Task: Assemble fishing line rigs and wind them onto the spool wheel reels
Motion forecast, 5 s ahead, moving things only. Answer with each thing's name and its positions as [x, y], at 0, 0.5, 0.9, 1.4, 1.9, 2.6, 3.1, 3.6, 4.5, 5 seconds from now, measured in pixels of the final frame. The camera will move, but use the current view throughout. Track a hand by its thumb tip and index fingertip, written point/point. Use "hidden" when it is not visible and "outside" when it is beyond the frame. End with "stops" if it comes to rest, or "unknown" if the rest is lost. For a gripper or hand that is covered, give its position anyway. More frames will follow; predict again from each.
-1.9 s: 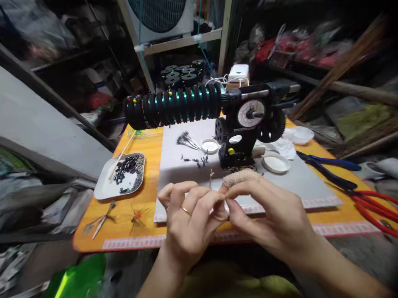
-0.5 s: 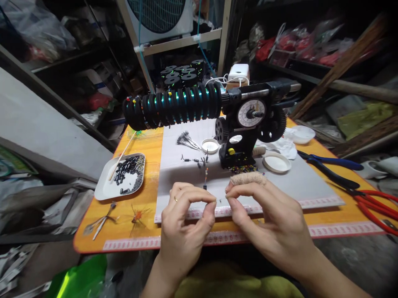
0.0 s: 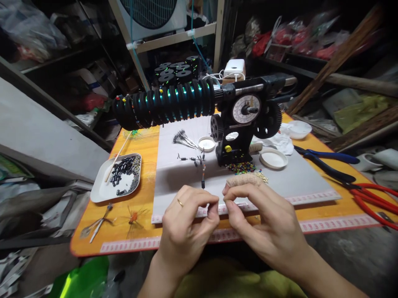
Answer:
fishing line rig with black sinker: [203, 184] [208, 188] [210, 187] [211, 188] [214, 182] [217, 182] [218, 183] [218, 183] [226, 182] [226, 182]
left hand: [213, 207]/[221, 204] [212, 207]/[214, 208] [211, 208]/[215, 208] [213, 209]/[214, 209] [203, 217]/[210, 210] [202, 207]/[205, 211] [199, 209]/[202, 212] stops
right hand: [230, 202]/[228, 204] [221, 207]/[216, 210] [224, 208]/[226, 211] [234, 207]/[219, 205] [230, 214]/[224, 215] [223, 205]/[222, 206] [222, 206]/[219, 207] [224, 205]/[220, 206] [232, 206]/[228, 204] [233, 207]/[229, 205]

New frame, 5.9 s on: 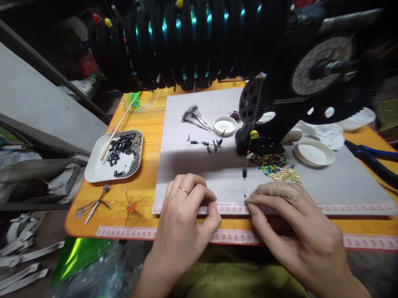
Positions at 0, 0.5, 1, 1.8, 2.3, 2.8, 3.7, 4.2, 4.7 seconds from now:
fishing line rig with black sinker: [244, 173] [260, 193] [259, 199] [258, 197] [263, 196] [267, 195] [258, 195] [248, 189] [250, 192]
left hand: [208, 202]/[214, 207] [257, 239]/[279, 220] [299, 208]/[294, 220] [288, 219]/[290, 227] [299, 218]/[288, 220] [286, 216]/[287, 226] [282, 217]/[278, 224] [261, 207]/[272, 206] [257, 242]/[281, 266]
right hand: [255, 207]/[251, 205] [292, 252]/[295, 268] [304, 272]/[300, 286] [291, 285]/outside outside unknown

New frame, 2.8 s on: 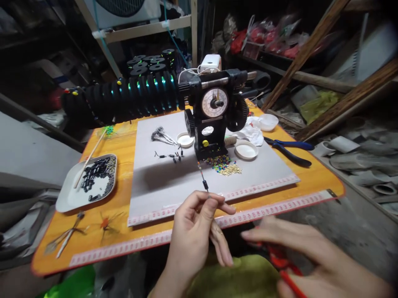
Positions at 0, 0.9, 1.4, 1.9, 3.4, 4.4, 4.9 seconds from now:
fishing line rig with black sinker: [205, 185] [199, 186] [193, 183] [199, 186] hidden [168, 213] [177, 202]
red-handled scissors: [312, 198] [248, 253] [291, 205] [314, 179] stops
left hand: [214, 196]/[221, 204] [209, 196]/[215, 204] [198, 193]/[210, 192] [204, 221]/[223, 235] [187, 224]/[197, 207] [188, 258]/[210, 258] [75, 200]/[89, 196]

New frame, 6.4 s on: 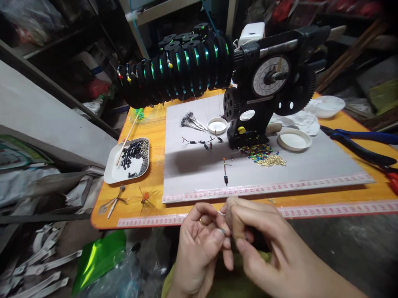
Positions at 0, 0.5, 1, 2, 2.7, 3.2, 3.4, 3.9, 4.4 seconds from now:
fishing line rig with black sinker: [226, 179] [226, 179] [226, 179] [219, 169] [215, 167] [213, 165] [221, 166] [218, 172] [213, 170]
small gold swivel: hidden hidden hidden hidden [264, 168] [251, 195] [246, 219] [242, 229] [241, 239]
left hand: [226, 230]/[216, 213] [226, 230]/[217, 212] [226, 230]/[217, 213] [227, 247]/[228, 246] unknown
right hand: [237, 241]/[249, 256] [237, 238]/[251, 249] [236, 241]/[251, 252] [231, 236]/[226, 244] [277, 184]/[263, 169] [265, 203]/[251, 196] [255, 220]/[249, 221] [243, 230]/[247, 227] [245, 235]/[240, 236]

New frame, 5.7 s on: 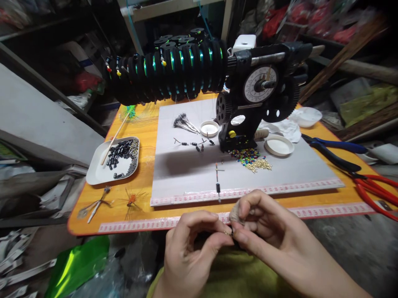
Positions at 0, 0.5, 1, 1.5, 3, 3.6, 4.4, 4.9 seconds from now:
fishing line rig with black sinker: [218, 188] [214, 185] [229, 188] [221, 190] [201, 177] [209, 172] [207, 171] [204, 174]
small gold swivel: [229, 231] [232, 223] [235, 216] hidden hidden [230, 195] [223, 193] [220, 193]
left hand: [225, 237]/[216, 219] [223, 243]/[251, 230] [212, 223]/[209, 210] [235, 215]/[255, 207] [210, 199]/[218, 204] [223, 195]/[228, 204] [219, 191]/[220, 199] [223, 204]/[229, 203]
right hand: [233, 223]/[240, 220] [230, 219]/[233, 220] [248, 228]/[251, 229] [268, 218]/[266, 221] [251, 203]/[266, 193] [243, 203]/[248, 201] [232, 198]/[226, 199] [229, 202]/[230, 205]

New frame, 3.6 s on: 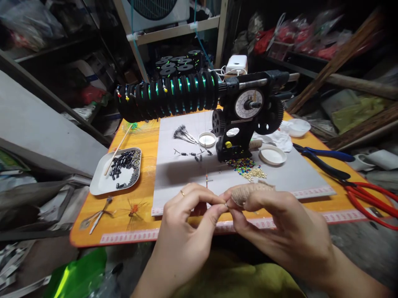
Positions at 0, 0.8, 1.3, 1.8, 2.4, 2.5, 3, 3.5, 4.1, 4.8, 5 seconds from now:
fishing line rig with black sinker: [207, 182] [205, 181] [202, 184] [207, 185] [205, 193] [206, 194] [206, 195] [209, 191] [210, 197] [215, 193] [207, 192]
small gold swivel: [226, 204] [220, 202] [217, 202] [215, 203] [218, 207] [218, 207] [221, 210] [220, 213] [220, 216] [225, 220] hidden
left hand: [220, 204]/[225, 212] [216, 201]/[217, 208] [220, 212]/[225, 211] [213, 204]/[212, 208] [210, 211]/[212, 212] [211, 211]/[213, 212] [211, 213]/[216, 213] [216, 214]/[218, 219] [219, 217]/[217, 219] [218, 210]/[213, 213] [211, 216]/[220, 207]
right hand: [239, 212]/[241, 209] [228, 207]/[222, 208] [226, 211]/[226, 214] [223, 208]/[214, 201] [230, 205]/[227, 205] [230, 206]/[228, 207] [228, 210]/[225, 215] [219, 213]/[219, 222] [236, 216]/[220, 215] [234, 216]/[224, 216] [234, 210]/[233, 216]

